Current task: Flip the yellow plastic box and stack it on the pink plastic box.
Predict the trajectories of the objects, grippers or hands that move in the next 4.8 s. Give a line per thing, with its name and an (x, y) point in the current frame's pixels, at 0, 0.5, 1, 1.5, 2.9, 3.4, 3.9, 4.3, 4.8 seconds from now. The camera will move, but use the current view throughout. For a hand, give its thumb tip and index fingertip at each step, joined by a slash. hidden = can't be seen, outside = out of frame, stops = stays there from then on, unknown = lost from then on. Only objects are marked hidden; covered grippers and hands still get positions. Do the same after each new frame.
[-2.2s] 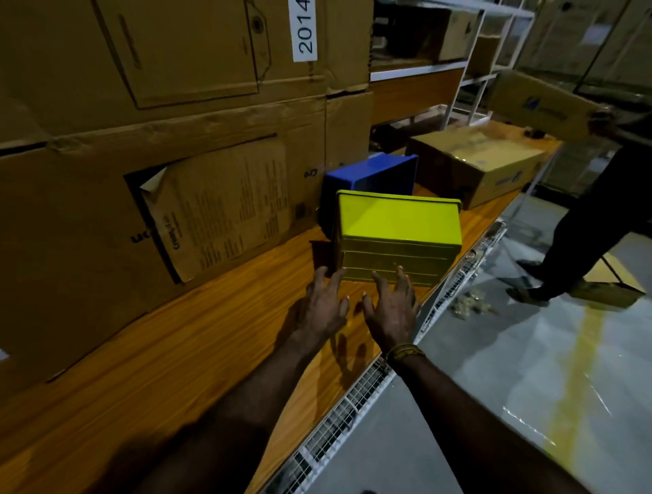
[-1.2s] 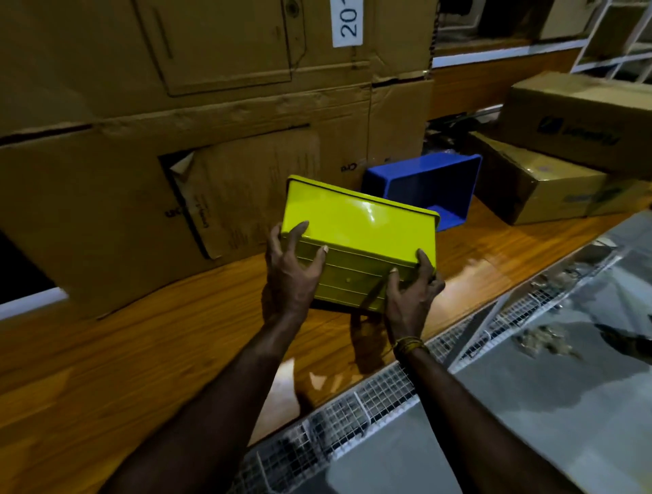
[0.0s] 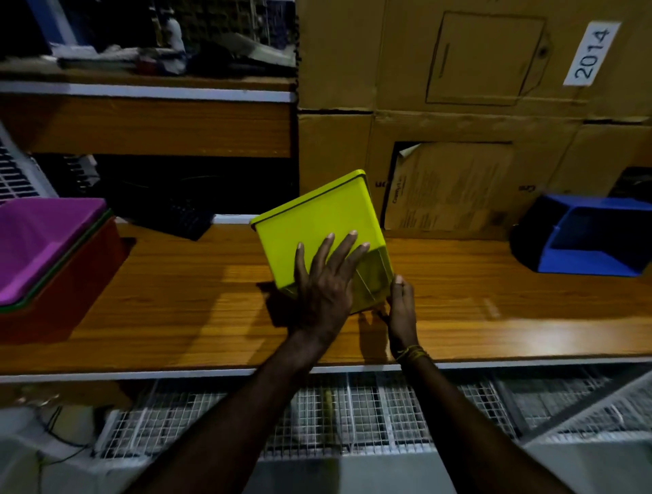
yellow plastic box: (324, 242) (366, 260) (352, 296) (305, 304) (222, 269) (225, 264) (238, 255) (245, 257) (235, 265)
left hand: (346, 271)/(362, 241) (386, 304)/(388, 277) (320, 295)/(283, 268) (249, 324)/(243, 320) (204, 317)/(215, 305) (201, 307)/(210, 287) (236, 287)/(234, 276) (241, 289)/(234, 285) (208, 296)/(212, 284)
right hand: (396, 278)/(390, 272) (422, 266)/(424, 255) (393, 309)/(407, 281) (371, 317)/(353, 326) (246, 310)/(245, 291) (245, 286)/(245, 281) (256, 270)/(253, 271) (275, 268)/(271, 262) (276, 278)/(281, 266)

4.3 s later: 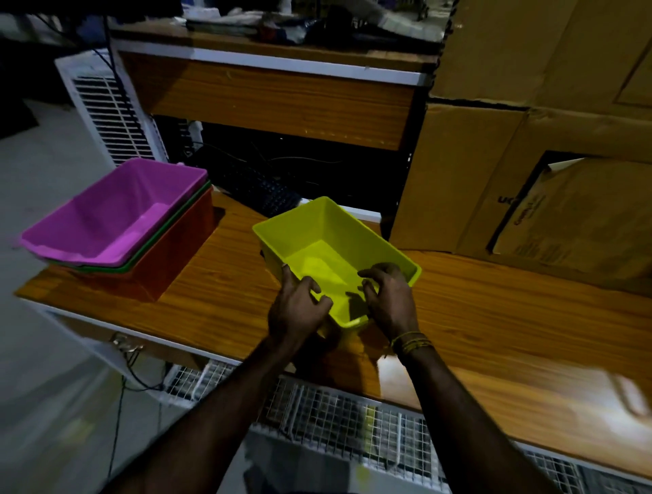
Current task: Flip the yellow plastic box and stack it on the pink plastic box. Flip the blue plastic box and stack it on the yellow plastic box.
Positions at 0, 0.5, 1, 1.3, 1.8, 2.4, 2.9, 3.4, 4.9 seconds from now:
yellow plastic box: (334, 265) (322, 271) (306, 268) (272, 264) (149, 146) (35, 131) (69, 180) (99, 203) hidden
left hand: (324, 301)/(317, 293) (289, 300)/(294, 286) (285, 294)/(285, 282) (243, 275)/(248, 263) (112, 175)/(120, 161) outside (21, 182)/(25, 173) (60, 216)/(62, 212) (491, 377)/(497, 341)
right hand: (365, 285)/(361, 276) (364, 296)/(370, 281) (330, 291)/(341, 278) (288, 286)/(300, 280) (174, 197)/(195, 186) (62, 188)/(74, 170) (69, 211)/(90, 195) (91, 235)/(119, 219) (530, 385)/(561, 367)

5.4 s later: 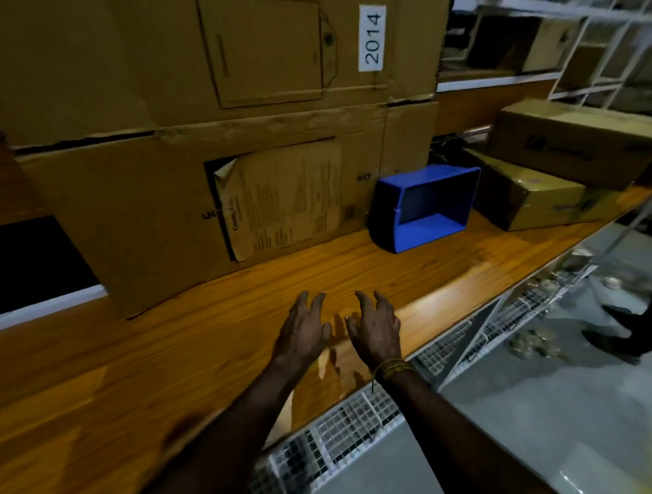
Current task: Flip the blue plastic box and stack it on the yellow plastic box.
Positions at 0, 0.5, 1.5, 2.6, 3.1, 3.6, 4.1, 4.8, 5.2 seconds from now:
blue plastic box: (425, 208) (425, 208) (426, 211) (410, 238) (406, 240) (383, 256) (311, 298) (259, 345) (238, 319)
left hand: (328, 320)/(320, 289) (367, 252)/(362, 226) (388, 228)/(379, 206) (401, 250)/(399, 229) (396, 246)/(389, 237) (362, 264)/(359, 251) (272, 359)/(263, 334) (192, 383)/(183, 366) (169, 348)/(171, 332)
right hand: (350, 314)/(361, 290) (383, 240)/(393, 222) (405, 206)/(398, 198) (390, 278)/(393, 263) (398, 288)/(394, 288) (390, 305)/(390, 299) (360, 340)/(358, 323) (307, 331)/(314, 335) (295, 305)/(292, 304)

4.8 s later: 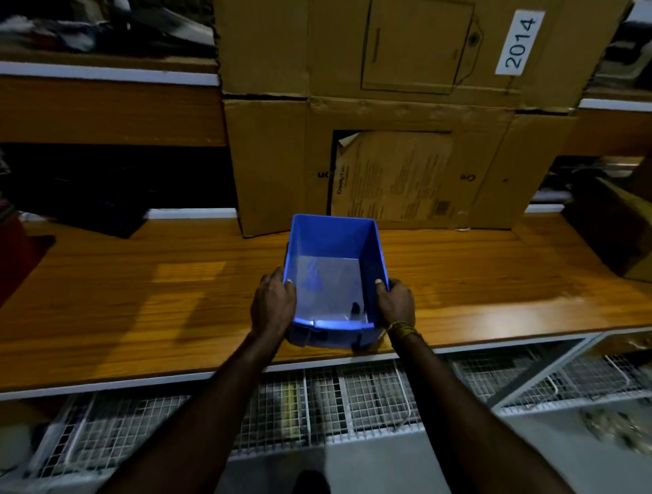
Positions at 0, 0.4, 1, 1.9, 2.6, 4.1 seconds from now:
blue plastic box: (334, 280) (323, 255) (258, 264) (177, 291) (154, 248) outside
left hand: (287, 280)/(282, 269) (276, 254)/(279, 246) (216, 256)/(213, 252) (126, 273)/(120, 256) (91, 317)/(85, 297) outside
right hand: (376, 280)/(380, 288) (372, 258)/(369, 259) (304, 260)/(303, 258) (235, 281)/(244, 274) (237, 313)/(230, 299) (0, 248)/(37, 239)

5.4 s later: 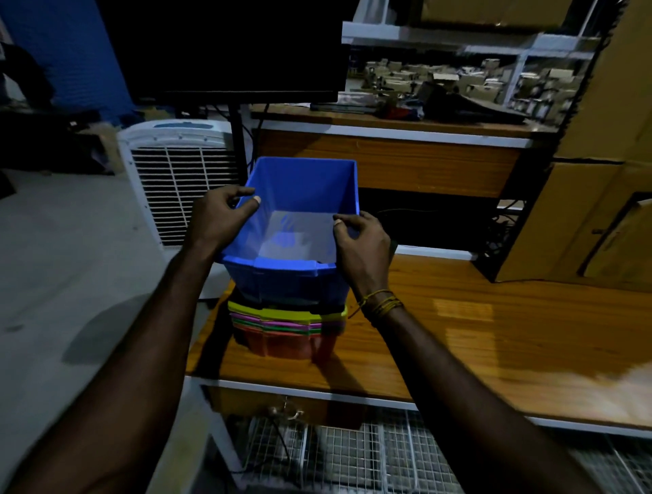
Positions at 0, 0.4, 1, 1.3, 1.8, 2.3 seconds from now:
blue plastic box: (295, 232) (295, 243) (293, 260) (296, 266) (296, 264) (306, 260)
left hand: (255, 200)/(252, 192) (261, 213)/(256, 209) (268, 251)/(261, 247) (272, 267)/(260, 254) (275, 263)/(261, 251) (284, 257)/(275, 249)
right hand: (340, 222)/(339, 219) (334, 237)/(335, 233) (329, 273)/(332, 266) (321, 284)/(329, 270) (321, 279)/(333, 265) (334, 281)/(344, 263)

